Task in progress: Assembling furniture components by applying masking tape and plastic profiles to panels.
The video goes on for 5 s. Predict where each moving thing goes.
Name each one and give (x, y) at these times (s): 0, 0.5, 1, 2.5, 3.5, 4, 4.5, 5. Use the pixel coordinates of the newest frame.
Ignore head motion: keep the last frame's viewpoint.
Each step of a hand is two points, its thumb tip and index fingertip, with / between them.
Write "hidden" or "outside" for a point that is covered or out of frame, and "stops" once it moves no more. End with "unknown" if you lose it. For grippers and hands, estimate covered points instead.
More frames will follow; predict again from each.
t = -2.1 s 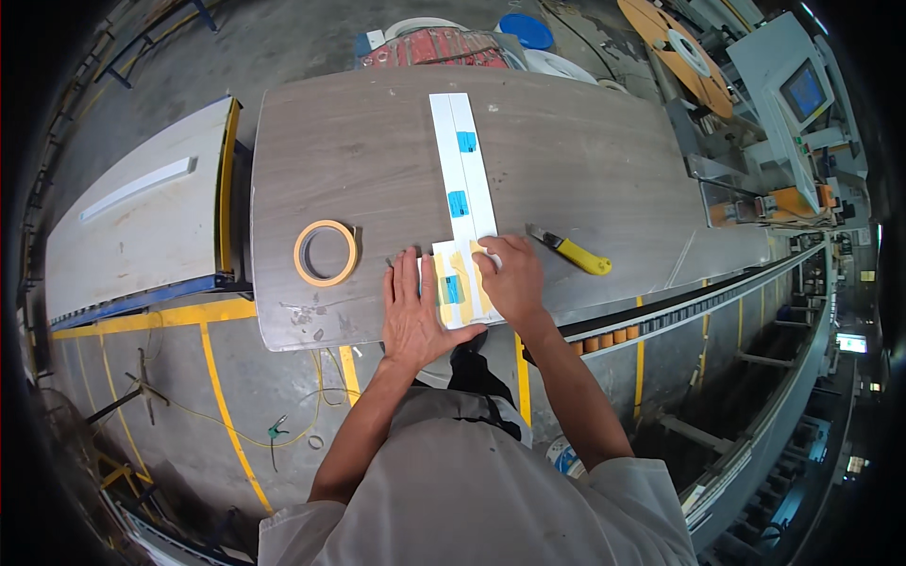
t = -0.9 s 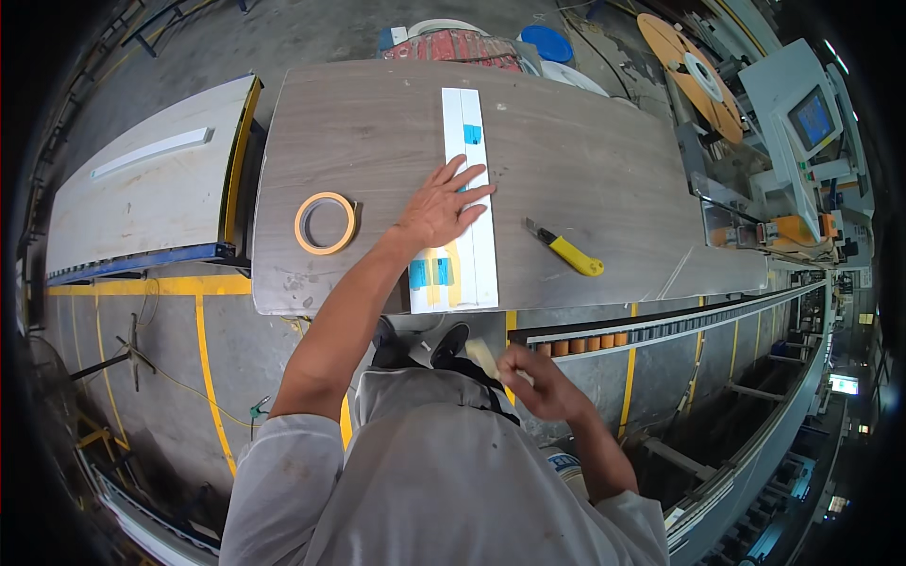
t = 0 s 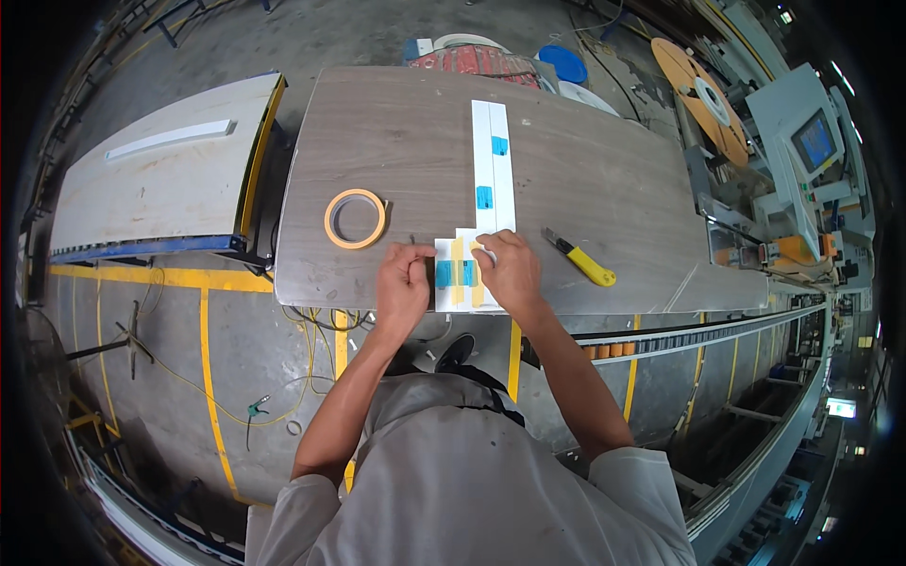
piece of yellow masking tape: (457, 272) (457, 272) (457, 272) (458, 272) (461, 286) (461, 286) (460, 289) (458, 299)
left hand: (414, 259)/(429, 247) (464, 235)/(456, 225) (466, 238)/(452, 227) (443, 243)/(437, 233) (447, 242)/(434, 230) (472, 264)/(445, 229) (465, 277)/(437, 237) (466, 274)/(433, 237)
right hand: (478, 252)/(481, 241) (482, 243)/(485, 243) (494, 305)/(499, 306) (465, 246)/(465, 237) (473, 300)/(474, 296) (469, 301)/(469, 297) (463, 303)/(466, 299) (445, 334)/(447, 330)

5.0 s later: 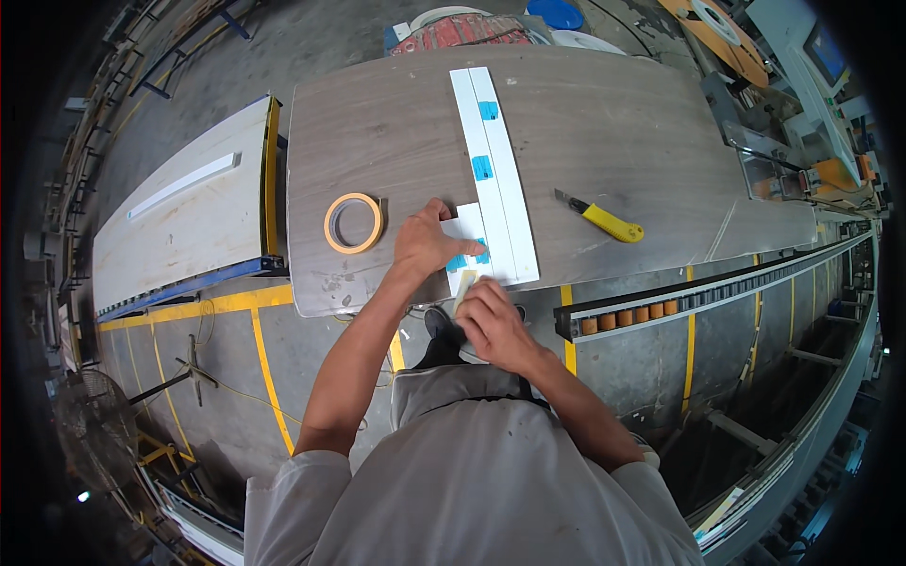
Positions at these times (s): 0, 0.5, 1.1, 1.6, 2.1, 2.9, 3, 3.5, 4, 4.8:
yellow utility knife: (603, 218) (603, 218) (603, 218) (603, 218) (603, 218) (603, 218) (593, 206) (602, 246) (567, 314) (561, 329)
piece of yellow masking tape: (464, 286) (553, 364) (488, 346) (529, 326) hidden hidden hidden hidden hidden (418, 148)
left hand: (480, 255)/(442, 222) (476, 260)/(444, 243) (481, 306)/(508, 318) (529, 338)/(531, 301) (503, 319)/(504, 319) (429, 285)/(429, 292) (407, 288)/(409, 297) (386, 258)/(383, 264) (404, 188)/(410, 177) (517, 155)/(482, 119)
right hand: (464, 321)/(464, 317) (577, 352)/(574, 350) (496, 346)/(501, 321) (533, 326)/(527, 309) (516, 309)/(510, 298) (605, 202)/(622, 184) (594, 213)/(611, 185) (599, 250)/(600, 255) (559, 312)/(547, 319) (545, 328)/(548, 329)

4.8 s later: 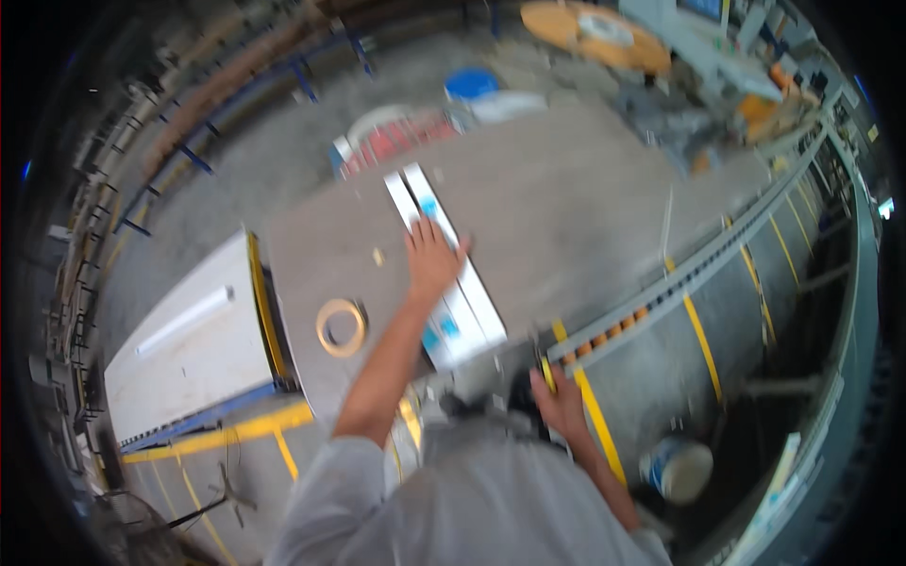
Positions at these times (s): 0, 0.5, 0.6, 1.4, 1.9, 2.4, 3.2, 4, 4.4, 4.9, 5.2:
yellow utility knife: (548, 375) (513, 381) (511, 380) (507, 374) (508, 378) (504, 385) (520, 341) (505, 365) (501, 374) (492, 377) (490, 377)
long white strip with blue label near its end: (452, 243) (460, 250) (463, 247) (463, 247) (463, 247) (463, 247) (465, 247) (475, 242) stops
left hand: (465, 240)/(428, 218) (472, 251)/(442, 223) (472, 251)/(442, 222) (473, 248)/(445, 220) (531, 294)/(523, 257) (546, 328)/(548, 296) (431, 303)/(414, 282) (433, 303)/(416, 285) (439, 276)/(422, 262) (441, 271)/(430, 260) (442, 272)/(431, 259)
right hand: (533, 378)/(539, 379) (507, 390)/(518, 383) (505, 390)/(515, 385) (501, 386)/(514, 386) (500, 388)/(515, 389) (498, 393)/(512, 389) (501, 353)/(524, 336) (489, 372)/(493, 357) (493, 382)/(506, 378) (486, 387)/(499, 387) (482, 387)/(499, 390)

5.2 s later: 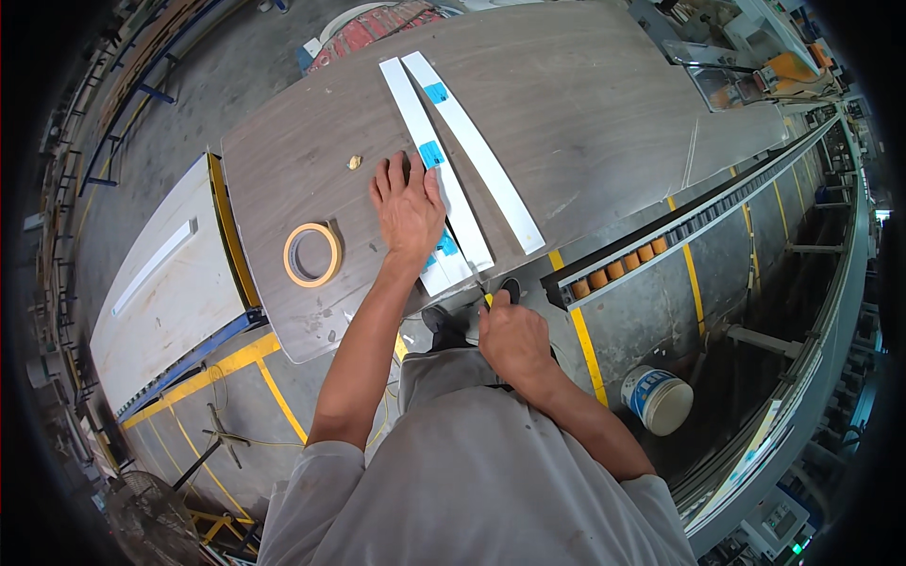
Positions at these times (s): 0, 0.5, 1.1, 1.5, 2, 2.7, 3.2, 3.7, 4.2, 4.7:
yellow utility knife: (488, 300) (489, 308) (490, 297) (508, 314) (509, 259) (478, 314) (474, 312) (471, 322) (492, 300) (467, 310)
left hand: (430, 174)/(416, 158) (533, 229)/(525, 194) (503, 210)/(494, 179) (429, 209)/(414, 188) (422, 227)/(396, 212) (413, 227)/(402, 211) (436, 222)/(418, 198) (511, 244)/(500, 210) (403, 248)/(393, 227) (400, 252)/(387, 236)
right hand: (480, 312)/(499, 315) (480, 316)/(499, 313) (482, 304)/(500, 304) (498, 319)/(515, 317) (491, 272)/(514, 254) (471, 323)/(487, 323) (466, 323)/(484, 323) (463, 325)/(482, 322) (473, 308)/(493, 304) (447, 316)/(455, 295)

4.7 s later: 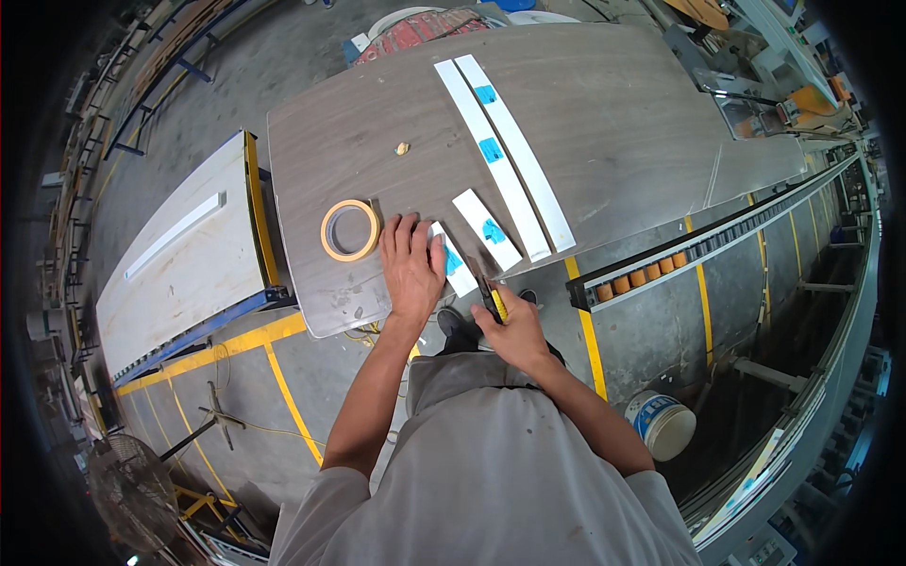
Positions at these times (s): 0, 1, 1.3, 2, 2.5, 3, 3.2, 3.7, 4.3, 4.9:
yellow utility knife: (495, 303) (495, 301) (492, 300) (512, 323) (473, 287) (516, 266) (519, 267) (530, 275) (509, 281) (515, 306)
short white strip with crumpled blue label: (488, 229) (488, 229) (488, 229) (488, 229) (488, 229) (488, 229) (487, 235) (483, 255) (468, 248) (470, 243)
short white strip with flat blue label: (452, 259) (446, 256) (444, 256) (444, 256) (448, 261) (446, 257) (445, 256) (439, 249) (413, 237) (419, 241)
left hand: (437, 240)/(426, 223) (457, 250)/(428, 210) unknown
right hand: (476, 307)/(484, 288) (486, 308)/(500, 307) (485, 307)/(500, 306) (501, 324)/(515, 328) (463, 298)/(479, 280) (502, 278)/(523, 260) (506, 279)/(521, 259) (506, 287)/(528, 265) (479, 294)/(513, 287) (507, 312)/(519, 314)

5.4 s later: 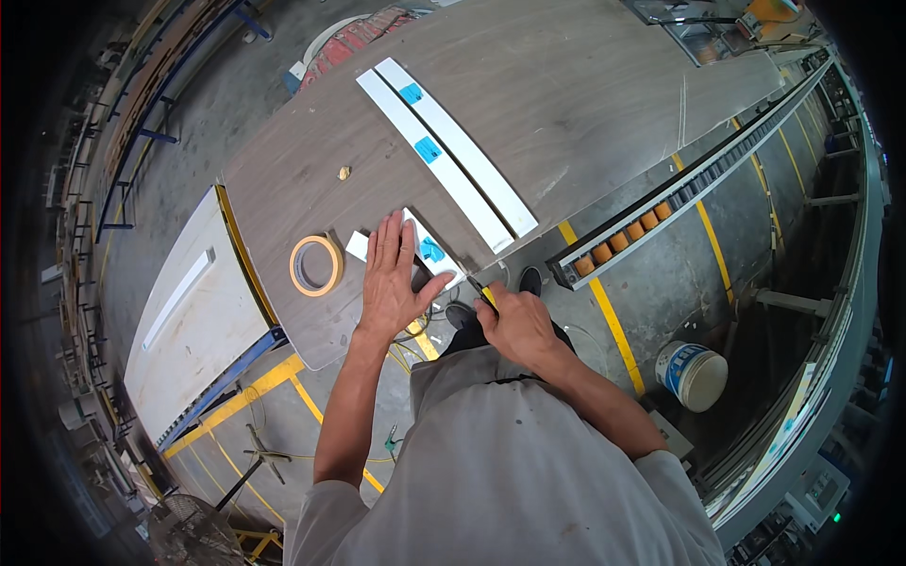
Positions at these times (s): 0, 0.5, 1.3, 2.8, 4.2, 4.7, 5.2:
yellow utility knife: (487, 294) (484, 294) (484, 295) (411, 187) (347, 162) stops
long white strip with blue label near its end: (454, 137) (454, 137) (454, 137) (454, 137) (574, 106) (559, 117) (530, 132)
long white strip with central blue label: (425, 147) (425, 147) (425, 147) (425, 147) (575, 127) (571, 134) (541, 150)
short white strip with crumpled blue label: (429, 249) (429, 249) (429, 249) (410, 218) (410, 218) (404, 207) (404, 207)
short white strip with flat blue label: (381, 260) (381, 260) (381, 260) (382, 227) (375, 227) (371, 261) (382, 233)
right hand: (480, 304)/(494, 300) (478, 303)/(493, 302) (477, 304)/(494, 304) (386, 172)/(390, 152) (613, 137)/(577, 108) (606, 132)/(562, 110) (468, 203)/(442, 188)

